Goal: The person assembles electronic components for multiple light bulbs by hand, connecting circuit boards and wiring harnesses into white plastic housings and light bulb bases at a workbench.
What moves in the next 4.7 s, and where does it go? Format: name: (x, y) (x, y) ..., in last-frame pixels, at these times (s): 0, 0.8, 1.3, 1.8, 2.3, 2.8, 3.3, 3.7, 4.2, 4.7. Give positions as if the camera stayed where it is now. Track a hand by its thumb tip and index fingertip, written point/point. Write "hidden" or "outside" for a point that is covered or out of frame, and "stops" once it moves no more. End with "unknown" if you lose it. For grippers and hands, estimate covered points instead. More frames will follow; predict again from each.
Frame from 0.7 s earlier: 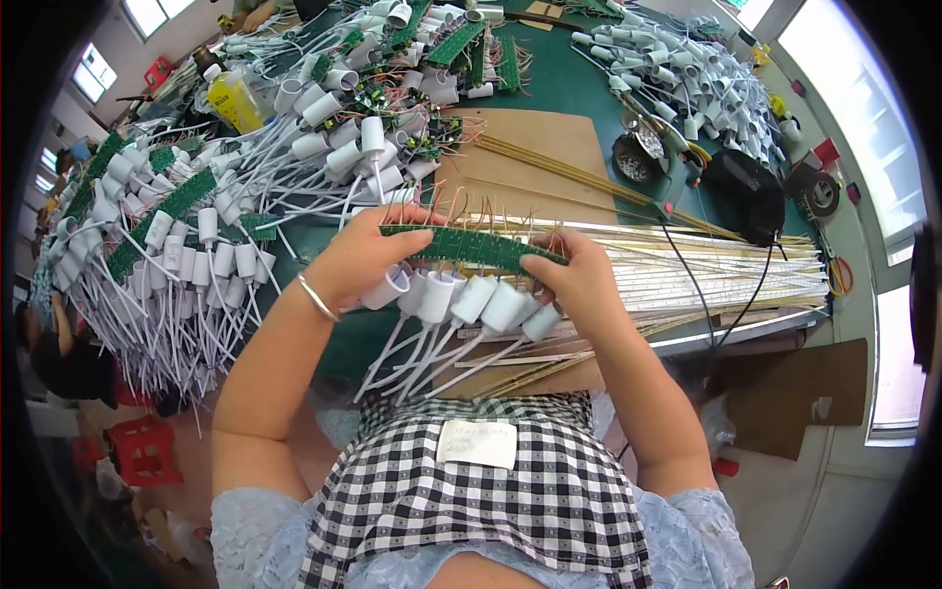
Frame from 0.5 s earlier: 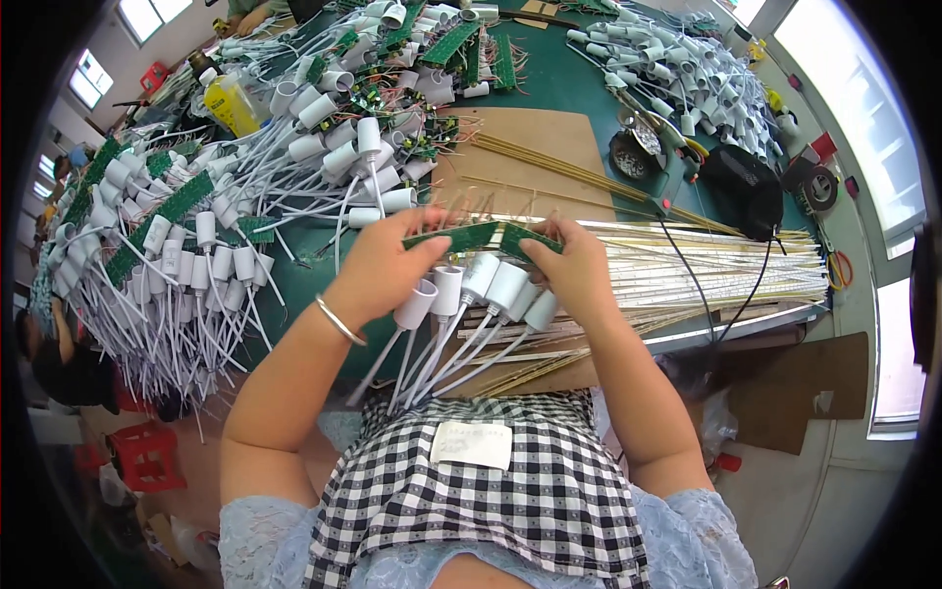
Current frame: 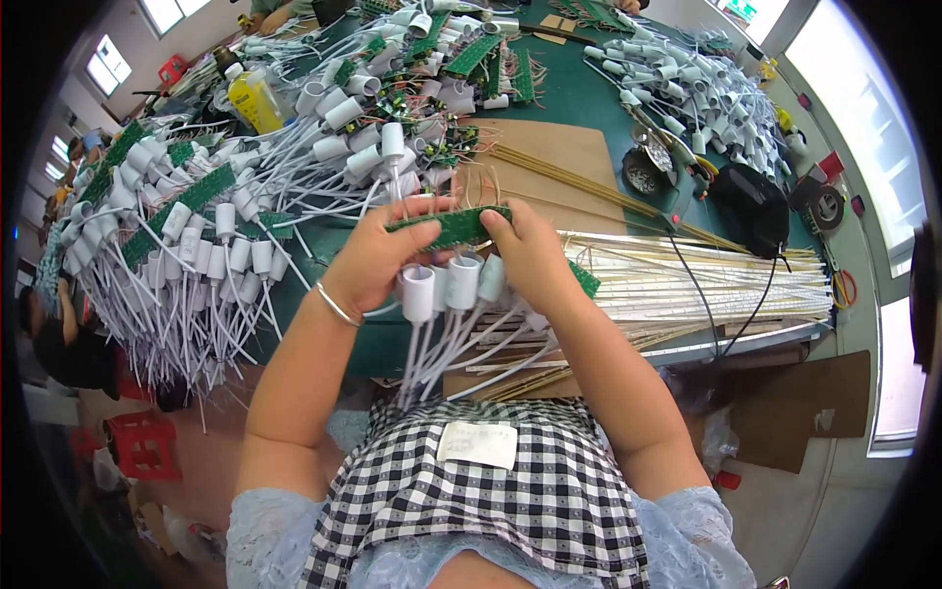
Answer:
green circuit board section with white housings and cords: (449, 253) (447, 259) (445, 275) (445, 274) (437, 274) (388, 191) (386, 162) (399, 158) stops
short green circuit board section with white housings and cords: (567, 294) (567, 294) (567, 294) (567, 294) (567, 294) (567, 294) (567, 294) (567, 294) (567, 294) (543, 304)
left hand: (439, 230)/(453, 210) (437, 225)/(448, 212) (431, 217)/(456, 202) (432, 216)/(456, 217) (411, 218)/(426, 225) (389, 165)/(374, 109) (395, 216)/(395, 148) (387, 228)/(390, 169) (509, 260)/(505, 235) (535, 283)/(534, 255)
right hand: (483, 221)/(492, 220) (449, 230)/(445, 219) (445, 249)/(438, 242) (440, 245)/(440, 241) (417, 236)/(425, 231) (389, 149)/(387, 144) (385, 127)/(390, 122) (537, 188)/(540, 158) (590, 316)/(603, 301) (576, 297)/(592, 277)

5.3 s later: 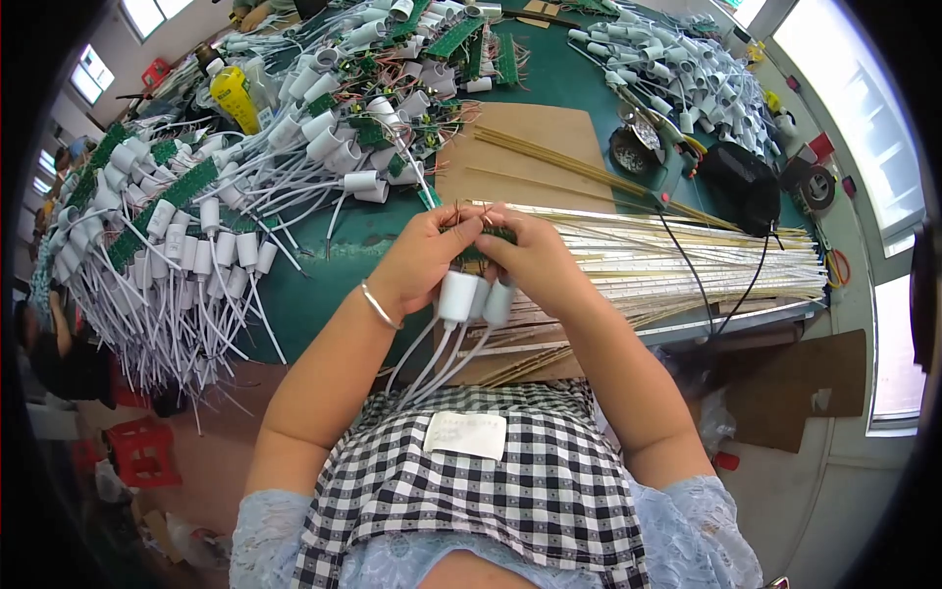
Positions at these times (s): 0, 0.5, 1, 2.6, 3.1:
short green circuit board section with white housings and cords: (475, 274) (478, 273) (379, 204) hidden hidden
long green circuit board strip with white housings and cords: hidden hidden hidden outside (390, 229)
left hand: (482, 220)/(498, 222) (464, 213)/(487, 201) (381, 112)/(392, 75) (350, 100)/(327, 52) (266, 139)/(323, 149)
right hand: (476, 243)/(466, 230) (460, 246)/(455, 234) (356, 128)/(358, 126) unknown

